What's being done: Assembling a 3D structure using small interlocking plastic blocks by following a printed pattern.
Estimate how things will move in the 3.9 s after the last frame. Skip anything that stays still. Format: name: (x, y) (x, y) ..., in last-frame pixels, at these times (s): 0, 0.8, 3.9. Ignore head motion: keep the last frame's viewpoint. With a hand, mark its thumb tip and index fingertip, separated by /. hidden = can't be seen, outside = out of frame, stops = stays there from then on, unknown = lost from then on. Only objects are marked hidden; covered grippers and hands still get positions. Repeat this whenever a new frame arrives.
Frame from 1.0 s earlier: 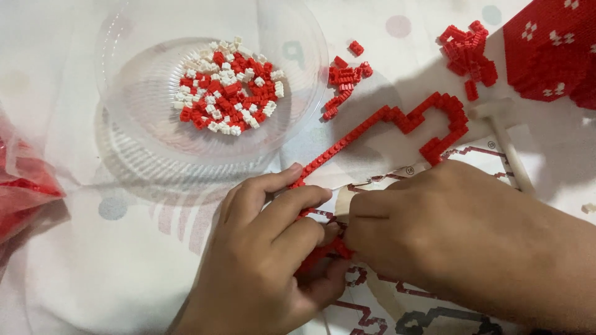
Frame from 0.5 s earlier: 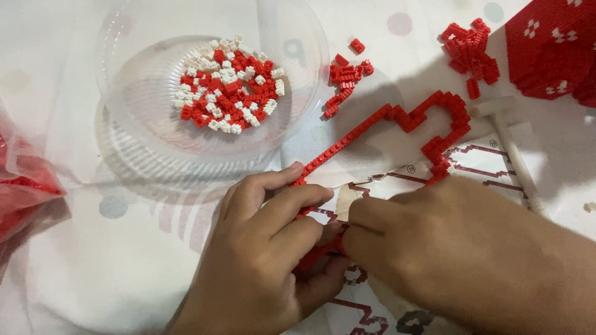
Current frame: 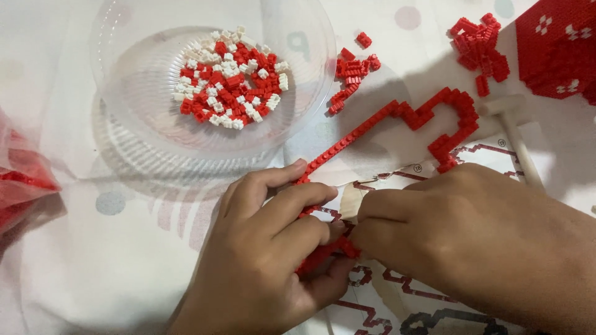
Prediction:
left hand: (344, 252)/(324, 238) (342, 241)/(315, 246) (336, 248)/(314, 246)
right hand: (399, 236)/(383, 244) (398, 248)/(395, 262) (372, 237)/(369, 241)

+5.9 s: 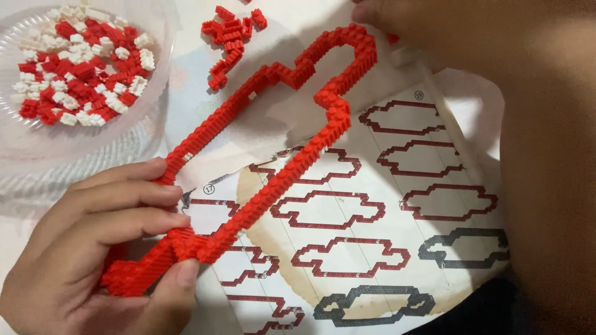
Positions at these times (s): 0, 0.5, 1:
red interlocking block frame: (250, 163) (251, 165) (263, 171)
left hand: (199, 246)/(181, 217) (204, 250)/(183, 222) (233, 255)/(216, 232)

